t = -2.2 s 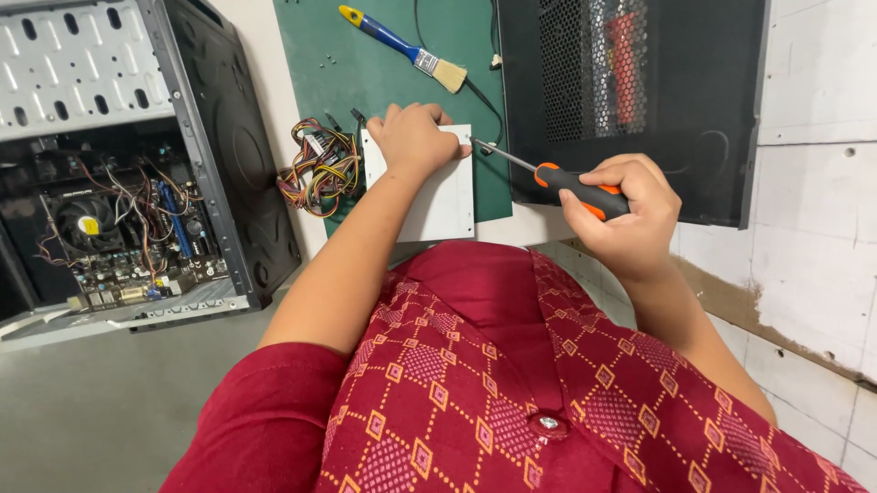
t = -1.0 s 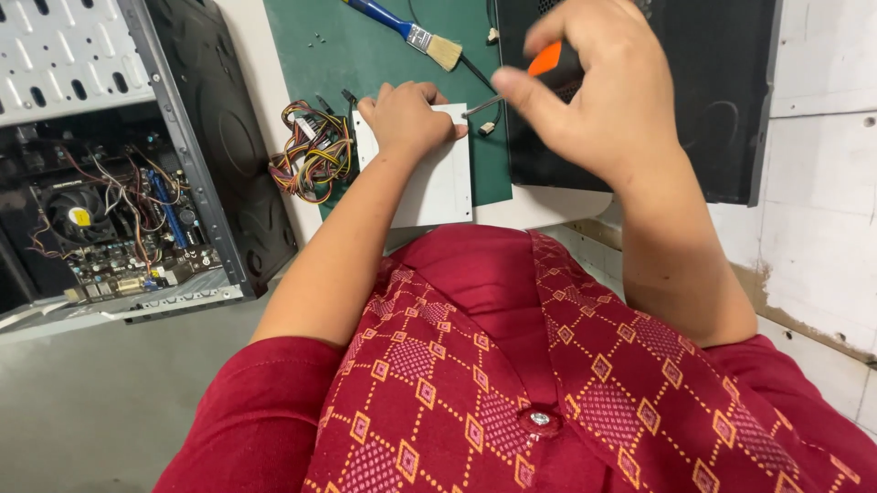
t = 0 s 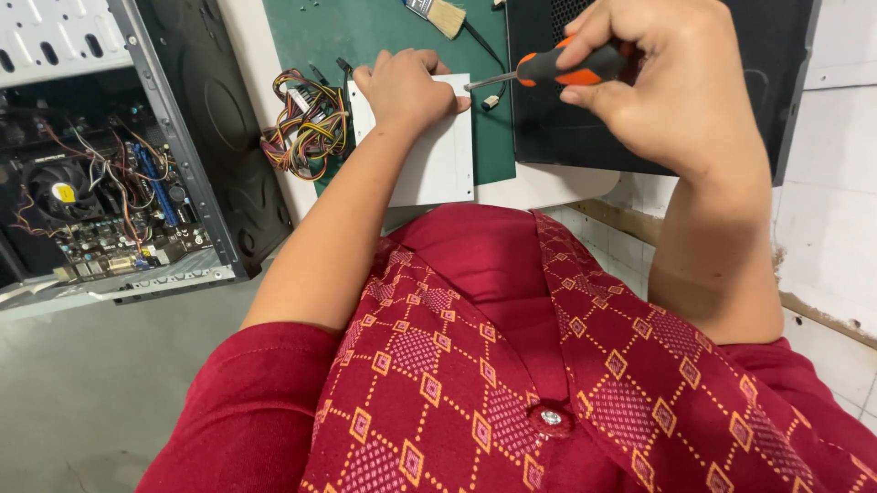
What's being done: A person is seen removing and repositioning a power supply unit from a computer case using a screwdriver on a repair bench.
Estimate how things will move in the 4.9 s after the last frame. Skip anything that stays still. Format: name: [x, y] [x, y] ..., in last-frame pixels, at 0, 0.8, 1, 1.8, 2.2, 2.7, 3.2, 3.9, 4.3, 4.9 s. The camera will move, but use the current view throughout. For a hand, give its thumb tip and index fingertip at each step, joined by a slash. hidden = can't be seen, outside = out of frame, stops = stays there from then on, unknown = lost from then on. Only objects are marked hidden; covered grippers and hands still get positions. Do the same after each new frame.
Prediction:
black and orange screwdriver: [540, 68] [553, 68] [557, 70] [541, 86] [568, 76] [471, 110] stops
left hand: [467, 103]/[449, 87] [466, 102]/[447, 87] [467, 103]/[448, 88] [466, 101]/[449, 86] [460, 97]/[447, 69] [399, 187]/[347, 146] [404, 178]/[354, 160] [418, 197]/[350, 159] [411, 210]/[358, 183] [415, 224]/[356, 195]
right hand: [570, 92]/[573, 68] [552, 91]/[590, 9] [580, 75]/[608, 43] [614, 115]/[569, 130] [571, 118]/[567, 128] [483, 175]/[480, 167] [462, 177]/[478, 178] [451, 191]/[473, 187] [455, 184]/[474, 183] [449, 179]/[475, 162]

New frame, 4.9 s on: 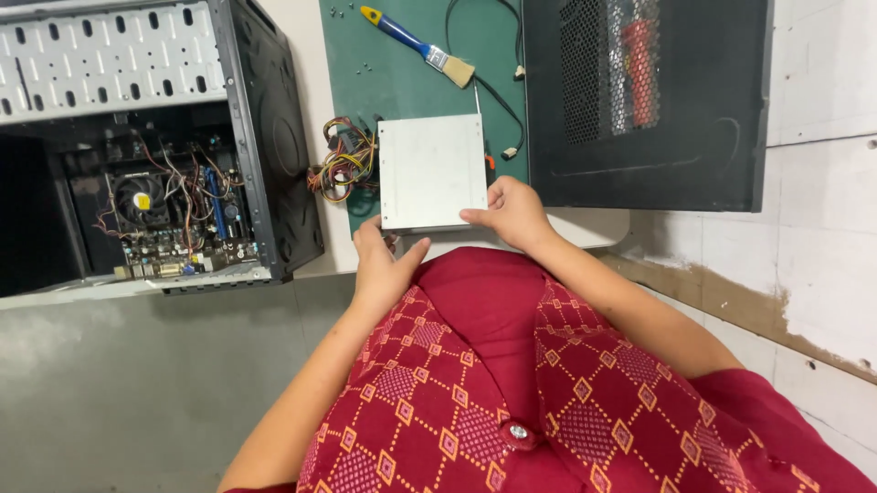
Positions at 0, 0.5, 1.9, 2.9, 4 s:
left hand: [433, 245]/[384, 219] [416, 231]/[388, 226] [410, 210]/[386, 219] [393, 193]/[387, 187] [418, 156]/[419, 157]
right hand: [467, 213]/[492, 200] [471, 210]/[488, 199] [475, 239]/[482, 211] [485, 192]/[492, 197] [484, 189]/[489, 194]

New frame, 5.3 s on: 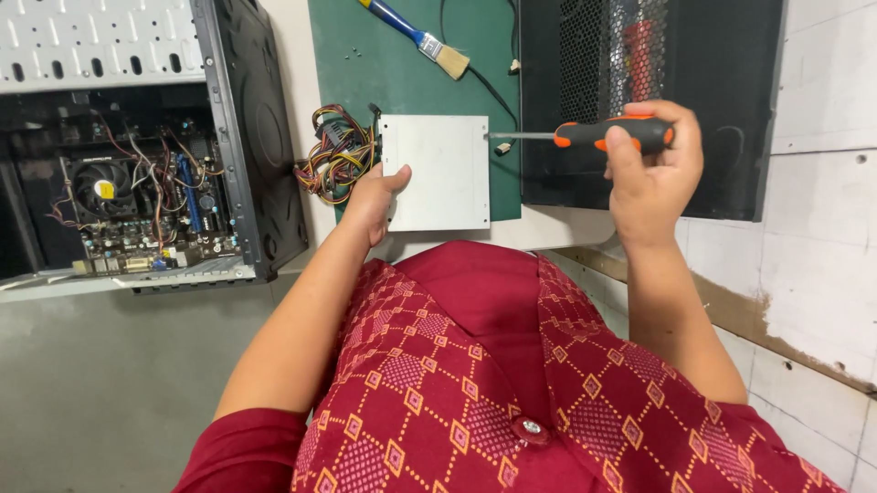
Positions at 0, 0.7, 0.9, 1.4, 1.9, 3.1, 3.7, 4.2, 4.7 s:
black and orange screwdriver: [575, 136] [572, 120] [573, 120] [573, 121] [565, 121] [534, 105] [534, 92] [541, 98] [545, 106]
left hand: [408, 164]/[397, 159] [407, 167]/[408, 157] [410, 165]/[404, 157] [409, 164]/[400, 158] [408, 167]/[386, 166] [405, 169]/[406, 147] [404, 166]/[412, 141] [412, 168]/[426, 163] [413, 169]/[426, 161]
right hand: [615, 123]/[632, 103] [620, 108]/[637, 97] [622, 107]/[638, 96] [622, 108]/[638, 96] [600, 116]/[621, 99] [568, 120]/[546, 103] [555, 85]/[582, 61] [574, 107]/[572, 82] [563, 98]/[573, 89]

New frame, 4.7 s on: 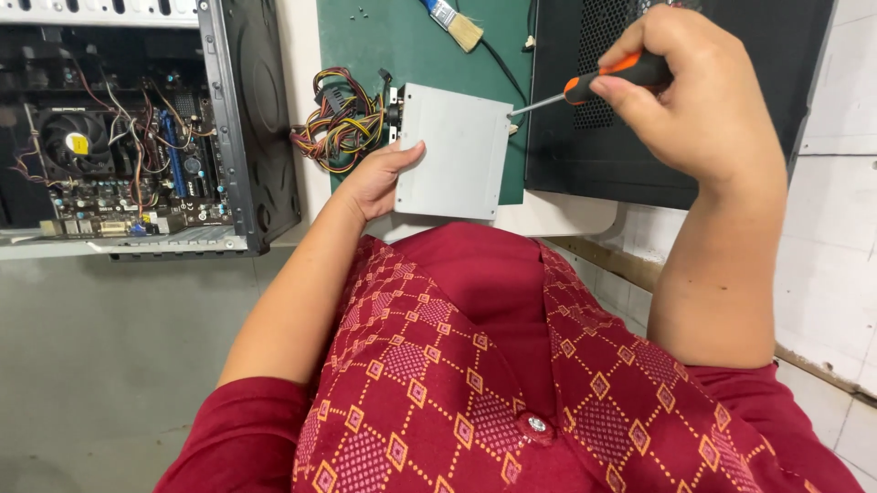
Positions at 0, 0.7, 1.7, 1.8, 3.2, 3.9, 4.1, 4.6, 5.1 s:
black and orange screwdriver: [585, 88] [590, 98] [594, 84] [595, 90] [584, 110] [587, 116] [603, 106] [622, 109] [681, 89]
small metal screw: [508, 114] [513, 116] [507, 112] [504, 111] [505, 115] [506, 113] [509, 111] [511, 105] [545, 35]
left hand: [424, 147]/[437, 140] [428, 160]/[448, 148] [415, 119]/[443, 133] [414, 116]/[444, 132] [414, 103]/[451, 121] [408, 93]/[472, 112] [404, 92]/[474, 110] [391, 90]/[445, 100] [382, 100]/[436, 107]
right hand: [601, 81]/[613, 72] [613, 114]/[617, 101] [603, 83]/[641, 49] [617, 69]/[658, 38] [636, 129]/[606, 142] [640, 147]/[617, 121] [616, 106]/[663, 71] [642, 128]/[662, 93] [710, 107]/[754, 90]

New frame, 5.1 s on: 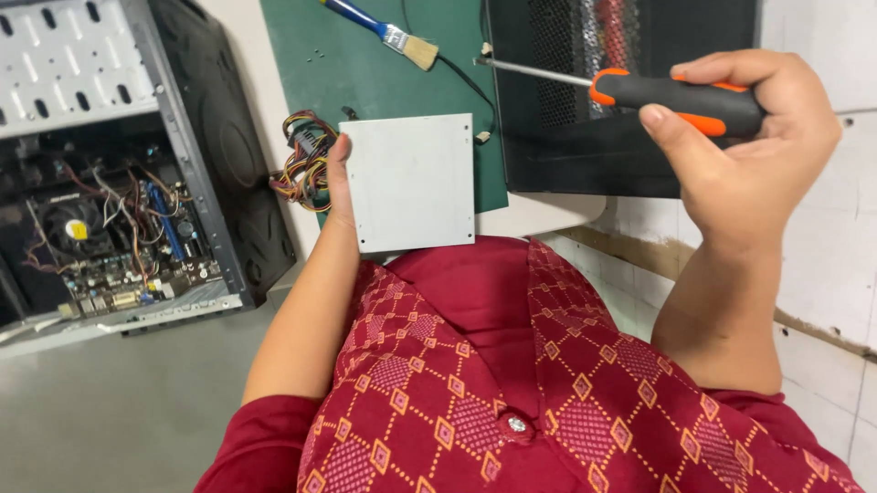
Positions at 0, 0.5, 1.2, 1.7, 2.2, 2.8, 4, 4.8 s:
black and orange screwdriver: [619, 89] [625, 103] [663, 85] [613, 114] [592, 107] [523, 135] [469, 116] [469, 116]
grey metal power supply cover: [411, 182] [410, 178] [421, 176] [429, 178] [429, 178] [429, 178] [427, 180] [461, 156]
power supply unit with coloured cables: [410, 185] [408, 180] [419, 179] [427, 181] [427, 181] [427, 181] [423, 179] [418, 176]
small metal screw: [477, 60] [501, 68] [477, 15] [420, 60] hidden hidden hidden hidden
left hand: [346, 138]/[402, 132] [345, 140]/[394, 130] [359, 132]/[392, 137] [383, 117]/[361, 69] [342, 34]/[350, 29] [305, 56]/[314, 49] [388, 185]/[390, 198] [452, 198]/[454, 207]
right hand: [651, 102]/[690, 80] [643, 116]/[680, 97] [717, 107]/[771, 93] [678, 133]/[715, 116] [639, 126]/[677, 112] [532, 153]/[555, 144] [468, 194]/[478, 197] [481, 152]/[475, 154]

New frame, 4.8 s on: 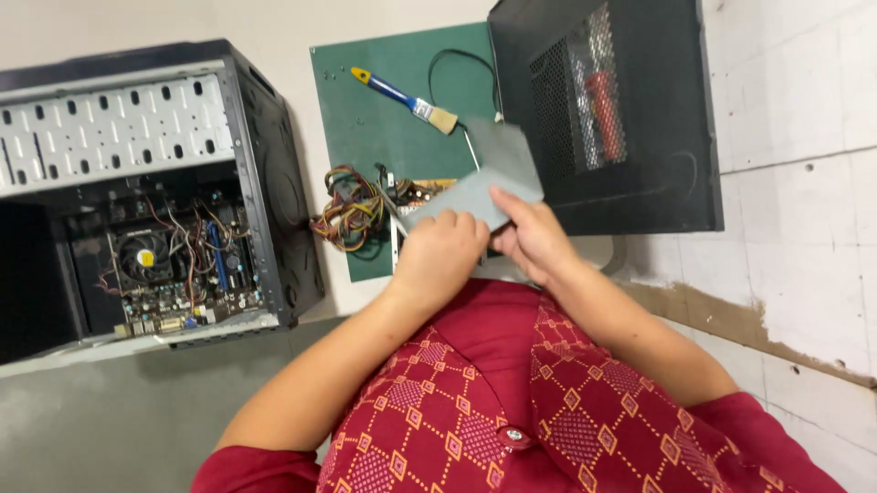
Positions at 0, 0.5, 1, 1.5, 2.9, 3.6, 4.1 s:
grey metal power supply cover: [473, 192] [463, 114] outside outside [385, 40] hidden hidden
blue and yellow paintbrush: [406, 100] [406, 100] [406, 100] [406, 100] [426, 180] [460, 205] [457, 207]
left hand: [466, 233]/[467, 240] [426, 129]/[389, 77] [356, 21]/outside [373, 28]/[373, 1] [427, 183]/[413, 177] [386, 259]/[391, 243] [379, 191]/[365, 177]
right hand: [491, 196]/[486, 198] [497, 158]/[498, 146] [459, 191]/[458, 166] [463, 213]/[450, 205] [466, 170]/[448, 179] [422, 213]/[424, 211] [420, 219]/[422, 218]

